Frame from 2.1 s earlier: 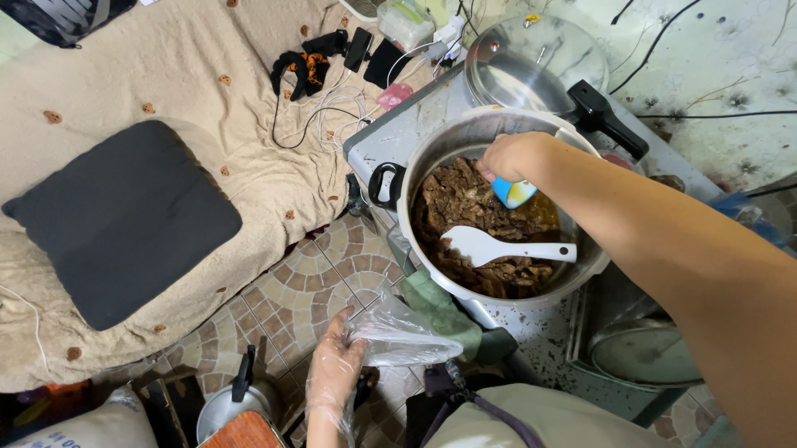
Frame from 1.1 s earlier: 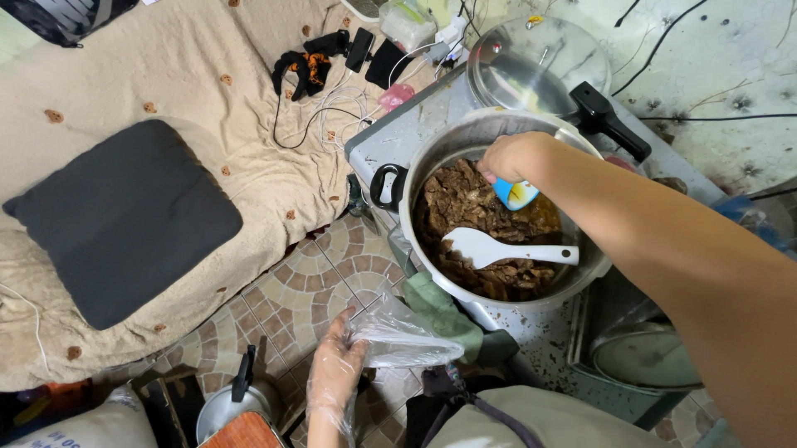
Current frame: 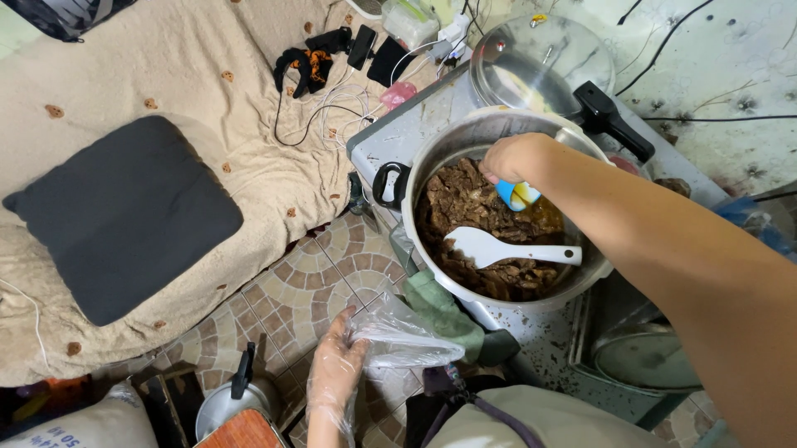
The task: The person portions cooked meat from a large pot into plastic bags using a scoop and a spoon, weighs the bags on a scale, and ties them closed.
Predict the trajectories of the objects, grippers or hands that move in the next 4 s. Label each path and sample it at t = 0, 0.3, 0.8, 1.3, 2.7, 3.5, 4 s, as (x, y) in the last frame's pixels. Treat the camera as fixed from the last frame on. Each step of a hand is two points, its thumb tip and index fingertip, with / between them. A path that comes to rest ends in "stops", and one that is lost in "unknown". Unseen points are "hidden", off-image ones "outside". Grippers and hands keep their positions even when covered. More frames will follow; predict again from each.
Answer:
small blue plastic cup: (518, 194) (519, 191) (527, 197) (565, 171) (633, 162) (480, 161) (453, 185)
clear plastic bag: (401, 337) (399, 335) (400, 336) (409, 333) (415, 325) (352, 202) (365, 189)
left hand: (360, 344)/(354, 308) (359, 341)/(352, 305) (359, 341)/(354, 303) (365, 338)/(361, 299) (374, 334)/(370, 302) (323, 245)/(334, 240) (344, 234)/(337, 222)
right hand: (519, 172)/(501, 183) (520, 169)/(498, 179) (539, 178)/(511, 167) (591, 146)/(570, 145) (640, 162)/(645, 132) (479, 172)/(490, 140) (445, 200)/(457, 173)

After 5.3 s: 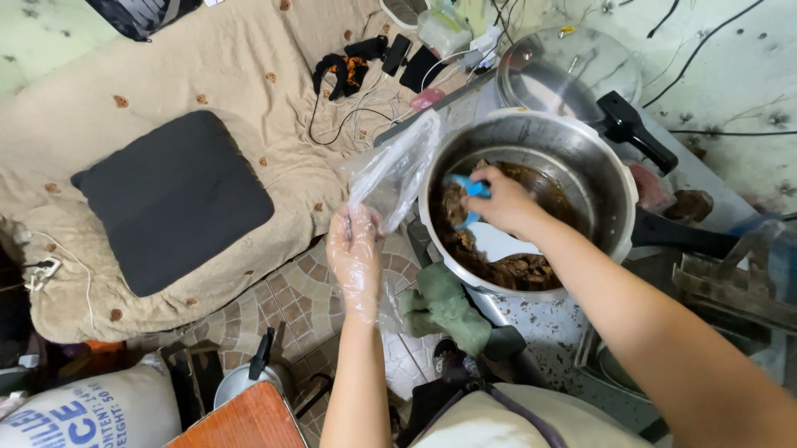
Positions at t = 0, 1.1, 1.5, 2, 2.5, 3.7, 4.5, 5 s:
small blue plastic cup: (470, 195) (492, 179) (480, 190) (462, 199) (468, 184) (482, 184) hidden hidden
clear plastic bag: (394, 172) (384, 184) (376, 190) (369, 197) (363, 200) (360, 206) (343, 239) (297, 315)
left hand: (357, 207)/(363, 203) (350, 220)/(355, 215) (345, 224)/(350, 220) (338, 231)/(342, 227) (332, 235)/(337, 231) (331, 238)/(338, 233) (329, 264)/(336, 251) (284, 346)/(292, 317)
right hand: (461, 205)/(476, 179) (517, 180)/(514, 168) (486, 185)/(502, 169) (465, 190)/(479, 178) (486, 184)/(488, 174) (491, 179)/(504, 164) unknown

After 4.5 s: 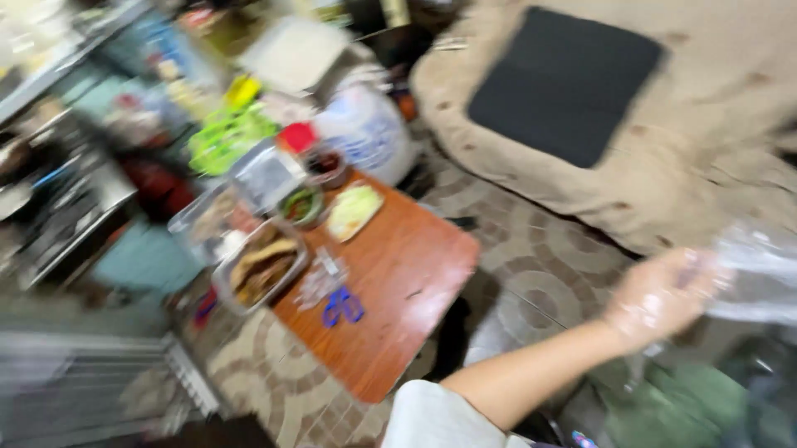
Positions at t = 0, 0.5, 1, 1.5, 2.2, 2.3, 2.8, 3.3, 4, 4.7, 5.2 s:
clear plastic bag: (755, 274) (650, 265) (651, 254) (713, 273) outside outside outside outside outside outside outside
left hand: (718, 272)/(713, 268) (622, 268)/(624, 257) (577, 259)/(572, 244) (643, 266)/(636, 280) (732, 261)/(739, 263) (737, 267)/(745, 269) (720, 327)/(725, 323) (726, 349)/(729, 350) (749, 365)/(740, 361) (764, 383)/(749, 383) outside

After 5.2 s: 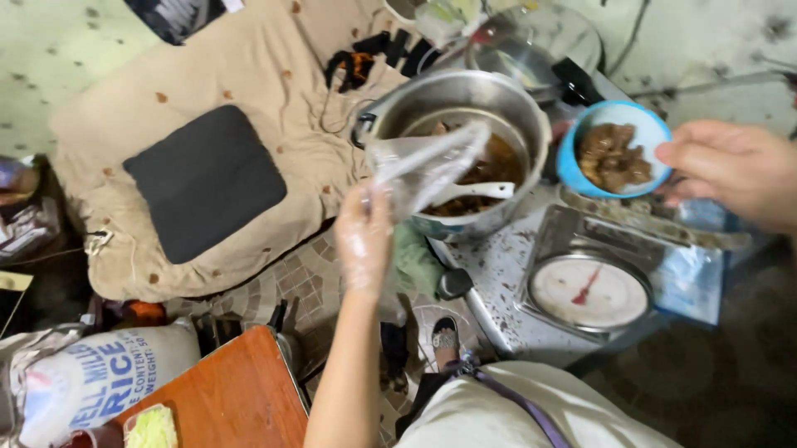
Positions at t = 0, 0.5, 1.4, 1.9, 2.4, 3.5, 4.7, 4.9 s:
small blue plastic cup: (614, 152) (463, 139) (462, 109) (465, 91) (453, 87) (443, 94) (501, 154) (495, 148)
clear plastic bag: (426, 165) (424, 170) (428, 127) (438, 107) (434, 101) (420, 121) (410, 121) (411, 120)
left hand: (380, 188)/(388, 192) (417, 151)/(424, 158) (417, 108)/(416, 118) (411, 116)/(416, 114) (416, 99)/(417, 78) (404, 89)/(412, 102) (375, 104)/(382, 111) (375, 107)/(382, 111)
right hand: (657, 152)/(651, 162) (491, 130)/(503, 140) (471, 101)/(501, 92) (458, 110)/(483, 86) (451, 112)/(466, 89) (458, 90)/(488, 52) (496, 160)/(496, 141) (492, 147)/(498, 129)

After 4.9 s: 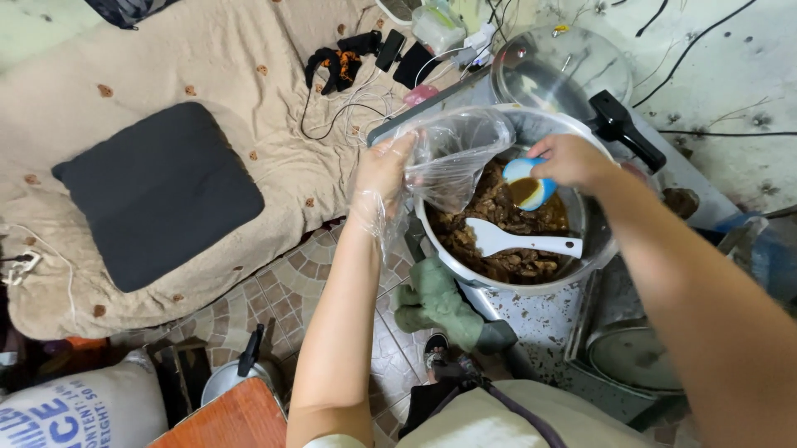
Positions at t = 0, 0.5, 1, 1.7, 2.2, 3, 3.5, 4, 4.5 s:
small blue plastic cup: (528, 183) (576, 156) (528, 119) (516, 116) (534, 181) (558, 154) (492, 123) (506, 183) (516, 238)
clear plastic bag: (455, 158) (468, 150) (461, 153) (455, 152) (462, 155) (461, 157) (454, 170) (454, 163) (468, 174)
left hand: (414, 141)/(418, 144) (446, 152)/(435, 135) (459, 176)/(454, 121) (446, 160)/(431, 124) (442, 172)/(427, 131) (439, 172)/(428, 126) (452, 171)/(436, 129) (427, 147)/(419, 133) (478, 152)/(480, 145)
right hand: (528, 183)/(530, 161) (596, 142)/(585, 129) (528, 114)/(527, 71) (542, 106)/(569, 79) (524, 183)/(531, 157) (573, 144)/(576, 125) (489, 145)/(497, 91) (491, 203)/(506, 164) (444, 205)/(456, 174)

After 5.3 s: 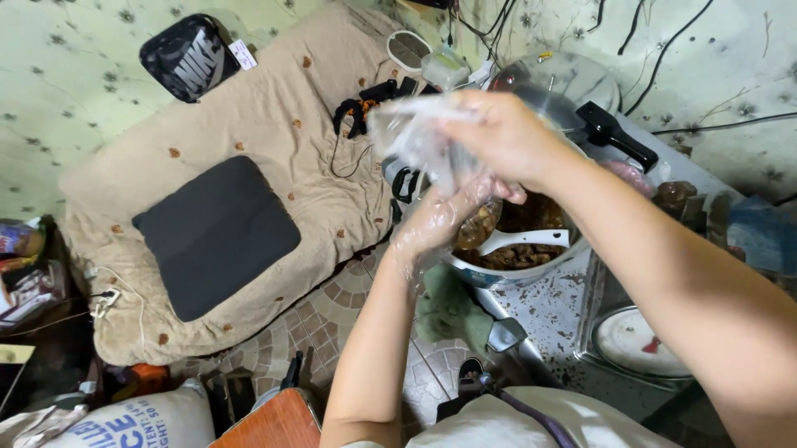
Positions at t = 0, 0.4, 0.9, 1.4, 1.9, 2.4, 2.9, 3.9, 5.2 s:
clear plastic bag: (451, 171) (464, 169) (490, 184) (473, 204) (478, 186) (482, 192) (490, 227) (483, 244) (471, 248)
left hand: (476, 168)/(503, 172) (458, 185)/(464, 216) (488, 210)/(492, 226) (481, 224)/(473, 214) (450, 164)/(447, 161) (474, 168)/(471, 163) (497, 224)/(497, 214) (471, 288)/(485, 244) (477, 246)/(466, 229)
right hand: (436, 133)/(429, 125) (505, 99)/(496, 76) (475, 151)/(466, 188) (491, 191)/(482, 186) (463, 210)/(464, 214) (479, 184)/(481, 191) (483, 175)/(487, 183) (473, 256)/(491, 235) (476, 239)/(476, 238)

